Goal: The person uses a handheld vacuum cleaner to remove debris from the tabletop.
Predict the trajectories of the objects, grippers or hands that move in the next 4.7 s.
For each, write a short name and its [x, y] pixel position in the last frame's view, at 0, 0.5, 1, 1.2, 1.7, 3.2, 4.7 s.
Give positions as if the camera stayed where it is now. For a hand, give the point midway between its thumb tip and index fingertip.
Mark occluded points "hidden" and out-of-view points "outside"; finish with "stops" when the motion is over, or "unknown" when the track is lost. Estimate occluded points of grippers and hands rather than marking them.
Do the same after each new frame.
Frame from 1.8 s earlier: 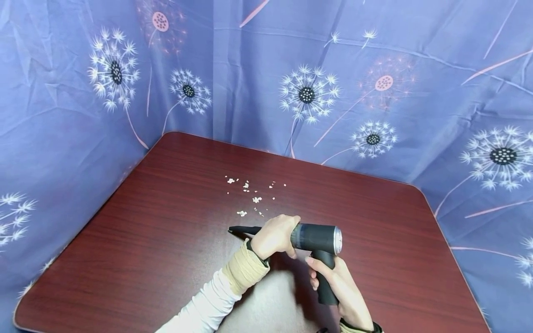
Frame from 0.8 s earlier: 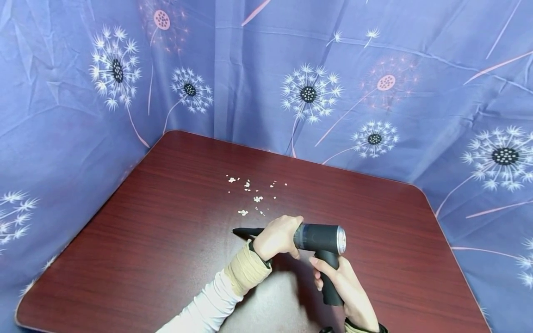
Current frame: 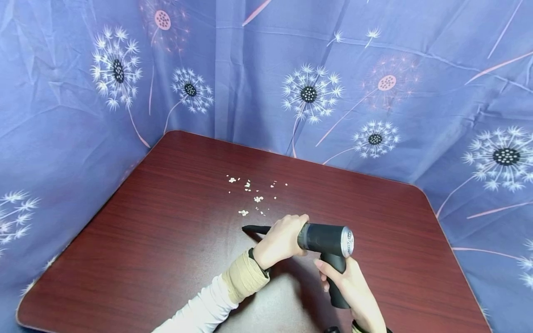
black handheld vacuum cleaner: [319, 238] [319, 227] [319, 226] [319, 228] [328, 231] [335, 234] [320, 231]
left hand: [307, 242] [308, 234] [307, 234] [307, 234] [317, 234] [326, 230] [311, 231]
right hand: [321, 264] [323, 254] [325, 251] [324, 251] [330, 251] [335, 251] [317, 248]

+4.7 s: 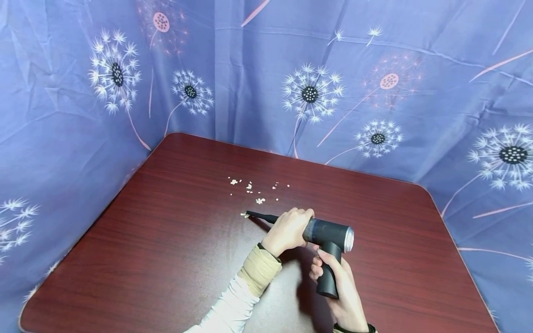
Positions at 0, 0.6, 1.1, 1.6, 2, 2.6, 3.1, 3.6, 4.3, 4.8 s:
black handheld vacuum cleaner: [323, 233] [321, 232] [321, 224] [323, 224] [324, 225] [328, 227] [331, 229] [332, 245] stops
left hand: [314, 234] [309, 230] [308, 224] [312, 223] [314, 225] [320, 226] [324, 227] [327, 237] stops
right hand: [320, 251] [317, 250] [316, 245] [318, 245] [319, 246] [322, 250] [328, 257] [334, 275] stops

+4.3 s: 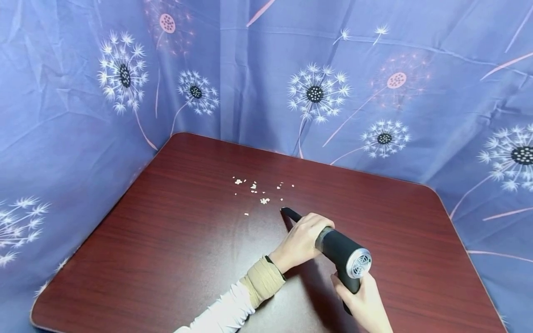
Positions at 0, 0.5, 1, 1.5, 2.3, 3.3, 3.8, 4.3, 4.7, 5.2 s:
black handheld vacuum cleaner: [335, 245] [337, 247] [336, 244] [318, 234] [322, 228] [336, 229] [339, 229] [335, 223] [332, 218] [330, 211]
left hand: [333, 235] [334, 236] [330, 236] [308, 233] [315, 226] [329, 227] [332, 226] [329, 218] [325, 212] [325, 208]
right hand: [338, 275] [339, 275] [337, 275] [318, 262] [317, 251] [330, 251] [333, 249] [328, 246] [325, 240] [324, 233]

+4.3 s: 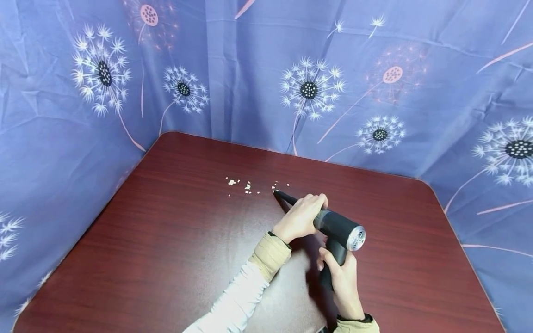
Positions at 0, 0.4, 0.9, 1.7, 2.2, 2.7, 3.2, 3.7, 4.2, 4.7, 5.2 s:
black handheld vacuum cleaner: [332, 224] [329, 218] [327, 212] [340, 213] [333, 214] [320, 215] [311, 211] [305, 206] [306, 207] [313, 213] [315, 212]
left hand: [326, 218] [322, 212] [321, 208] [334, 210] [324, 210] [311, 211] [302, 208] [299, 203] [299, 202] [306, 207] [302, 204]
right hand: [326, 248] [322, 241] [321, 234] [334, 235] [328, 238] [316, 239] [307, 235] [302, 230] [302, 228] [309, 235] [312, 236]

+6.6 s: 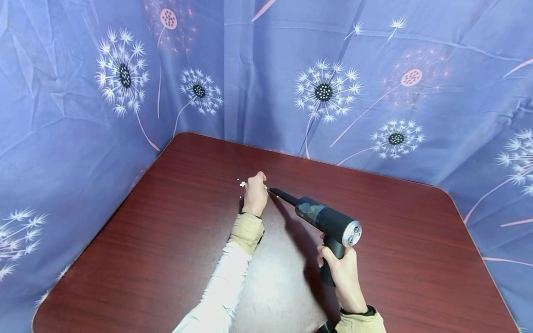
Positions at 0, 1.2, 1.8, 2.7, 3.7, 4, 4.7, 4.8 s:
black handheld vacuum cleaner: [327, 219] [332, 225] [328, 224] [319, 214] [318, 205] [317, 204] [306, 197] [305, 195]
left hand: [267, 184] [324, 223] [321, 221] [315, 212] [315, 205] [312, 203] [300, 198] [299, 197]
right hand: [323, 244] [327, 250] [325, 248] [317, 237] [317, 230] [315, 229] [305, 220] [304, 218]

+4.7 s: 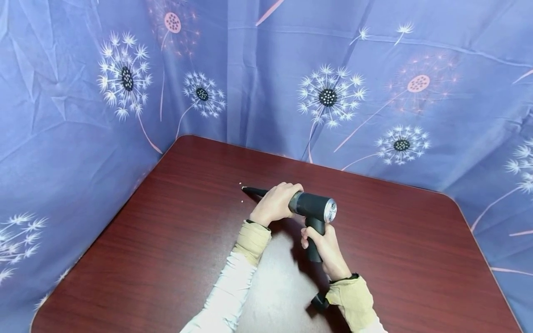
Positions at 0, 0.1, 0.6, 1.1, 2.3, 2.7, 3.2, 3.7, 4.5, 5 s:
black handheld vacuum cleaner: [308, 204] [307, 203] [300, 199] [301, 201] [307, 207] [309, 197] [325, 210] [339, 221] [334, 228] [333, 218]
left hand: [302, 206] [301, 205] [295, 200] [295, 201] [301, 208] [304, 198] [318, 209] [324, 216] [318, 220] [319, 215]
right hand: [307, 228] [306, 227] [298, 223] [300, 225] [312, 237] [322, 230] [332, 242] [333, 245] [332, 243] [334, 237]

